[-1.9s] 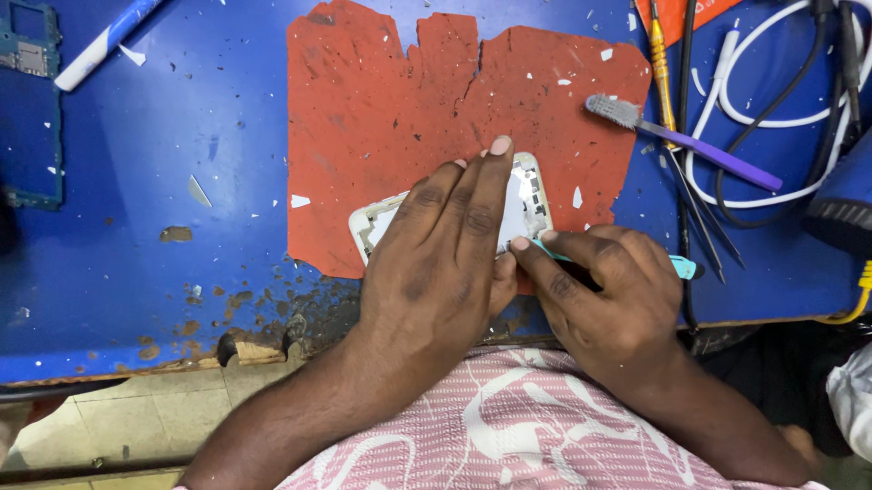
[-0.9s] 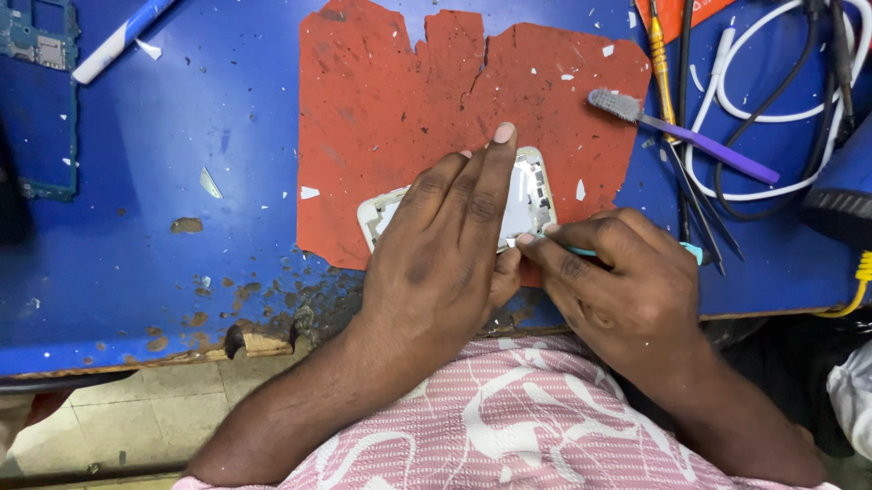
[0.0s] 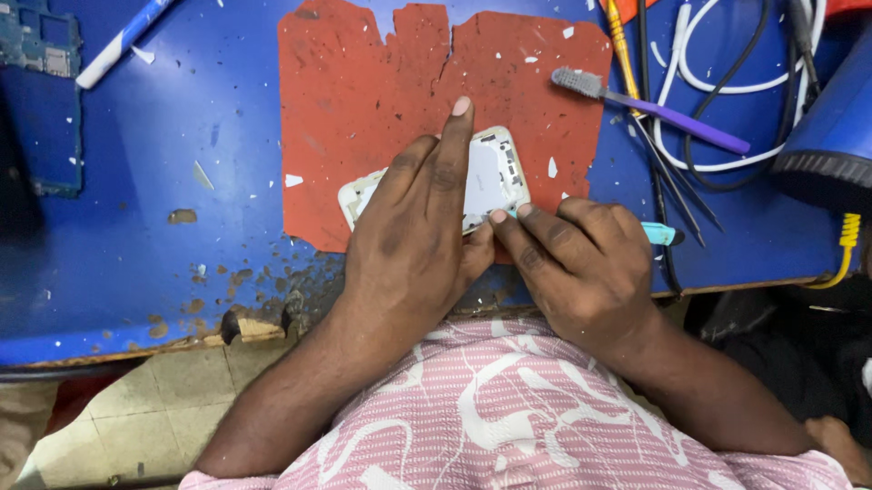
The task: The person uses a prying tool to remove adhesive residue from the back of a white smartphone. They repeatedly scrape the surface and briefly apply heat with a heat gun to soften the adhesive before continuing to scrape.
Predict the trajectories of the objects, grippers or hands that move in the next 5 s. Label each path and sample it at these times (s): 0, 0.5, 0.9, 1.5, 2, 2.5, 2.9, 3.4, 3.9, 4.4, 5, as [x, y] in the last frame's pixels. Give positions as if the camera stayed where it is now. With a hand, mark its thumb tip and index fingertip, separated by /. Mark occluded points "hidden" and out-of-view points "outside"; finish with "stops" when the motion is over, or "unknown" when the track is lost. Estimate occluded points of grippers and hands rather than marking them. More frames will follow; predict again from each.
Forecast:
teal-handled scraper blade: [589, 225] [598, 224] [597, 226] [573, 234] [578, 241] [581, 233] stops
left hand: [491, 225]/[453, 106] [490, 226]/[450, 108] [490, 227]/[456, 107] [489, 225]/[461, 118] [486, 224]/[462, 119] [488, 225]/[465, 116] stops
right hand: [506, 243]/[500, 217] [510, 246]/[501, 219] [540, 229]/[531, 206] [513, 243]/[502, 212] [512, 248]/[501, 213] [519, 244]/[508, 212] [508, 241]/[504, 210] [514, 239]/[503, 211] [514, 240]/[511, 211] [512, 233]/[502, 205] [510, 233]/[507, 211]

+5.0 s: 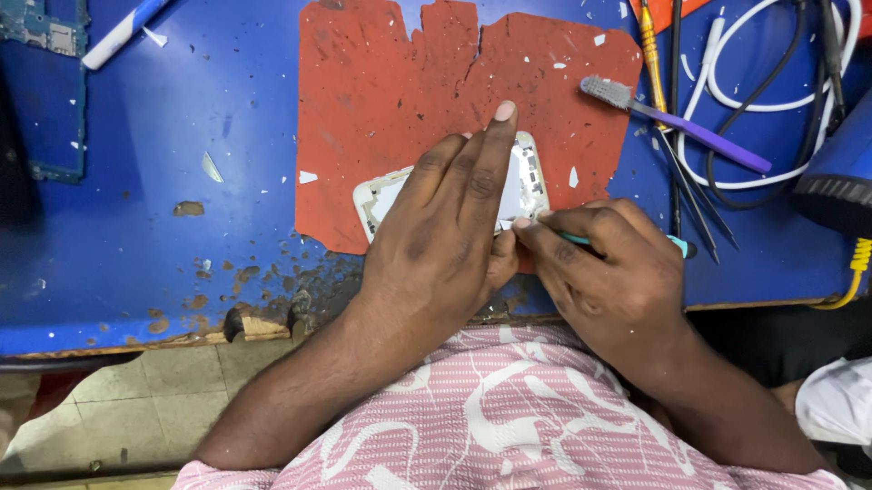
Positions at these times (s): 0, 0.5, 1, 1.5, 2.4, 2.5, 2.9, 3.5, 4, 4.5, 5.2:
teal-handled scraper blade: [599, 241] [604, 236] [599, 232] [605, 233] [671, 239] [660, 244] [660, 245] [594, 271] [363, 337] [451, 280] [542, 285]
metal tweezers: [695, 192] [695, 192] [695, 192] [695, 192] [695, 192] [695, 192] [695, 192] [695, 192] [695, 192] [727, 175] [586, 243]
left hand: [504, 232]/[496, 118] [504, 226]/[497, 119] [502, 227]/[495, 117] [505, 225]/[497, 117] [485, 264]/[495, 192] [489, 281]/[514, 225] [451, 267]/[464, 246] [450, 273]/[449, 239] [365, 312]/[391, 283] [440, 312]/[455, 257] [526, 313]/[559, 250]
right hand: [525, 241]/[525, 220] [527, 247]/[521, 214] [533, 241]/[520, 217] [530, 247]/[527, 217] [612, 218]/[616, 207] [598, 223]/[603, 216] [605, 221]/[607, 211] [599, 277]/[627, 194] [690, 249]/[706, 247] [720, 196]/[739, 195] [598, 272]/[567, 225]

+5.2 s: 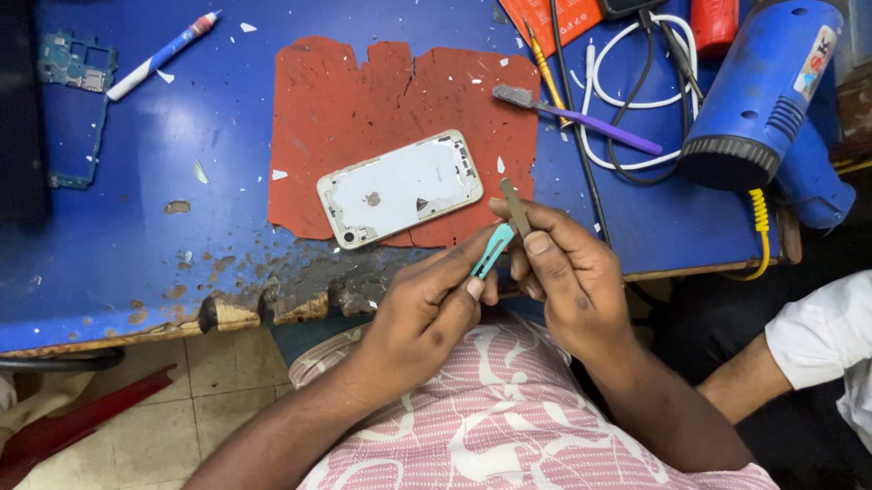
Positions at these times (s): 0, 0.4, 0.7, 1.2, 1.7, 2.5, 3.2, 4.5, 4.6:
teal-handled scraper blade: [488, 259] [484, 254] [483, 255] [509, 286] [499, 289] [494, 290] [445, 259] [567, 241] [564, 234]
metal tweezers: [519, 218] [511, 220] [513, 228] [537, 257] [527, 262] [509, 276] [588, 155] [595, 166] [595, 166]
left hand: [476, 286]/[498, 226] [471, 284]/[494, 216] [473, 281]/[493, 216] [492, 311]/[523, 247] [490, 315]/[515, 266] [496, 300]/[513, 281] [451, 283]/[455, 202] [345, 227]/[332, 185] [366, 223]/[347, 163]
right hand: [532, 239]/[503, 207] [522, 247]/[500, 207] [517, 255]/[506, 204] [550, 270]/[536, 295] [538, 274]/[532, 299] [517, 286]/[507, 313] [597, 169]/[595, 145] [557, 225]/[569, 199] [528, 224]/[538, 210]

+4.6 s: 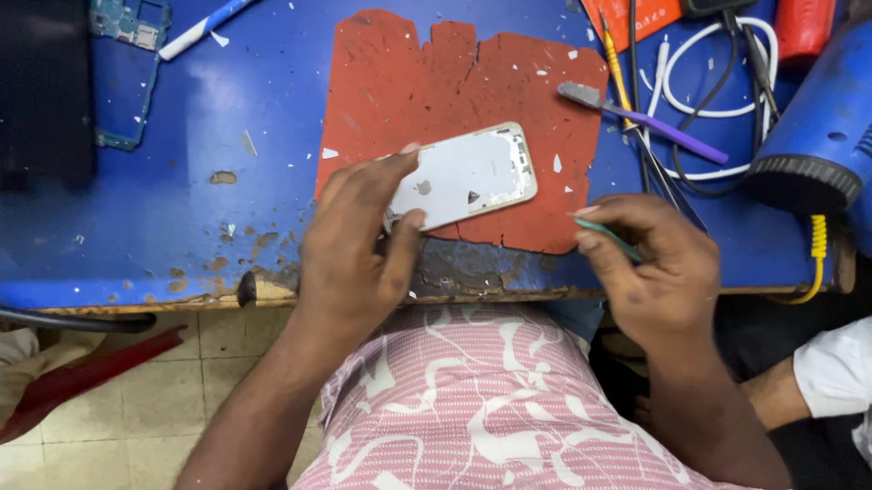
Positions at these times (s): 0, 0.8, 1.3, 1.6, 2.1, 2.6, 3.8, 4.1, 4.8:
white smartphone: [452, 181] [455, 193] stops
teal-handled scraper blade: [620, 244] [569, 224] [572, 229] [574, 226] [576, 229] [571, 228] [571, 227] [571, 226] [569, 219]
left hand: [417, 213]/[407, 151] [469, 230]/[453, 133] [468, 235]/[450, 141] [471, 241]/[449, 137] [471, 236]/[446, 138] [468, 230]/[441, 129] [474, 240]/[443, 151] [472, 239]/[440, 150] [470, 236]/[436, 138]
right hand: [582, 230]/[595, 217] [519, 230]/[506, 201] [522, 238]/[514, 210] [522, 239]/[512, 209] [515, 246]/[510, 206] [513, 232]/[512, 205] [508, 229]/[511, 208] [505, 233]/[507, 206] [515, 216]/[518, 196]

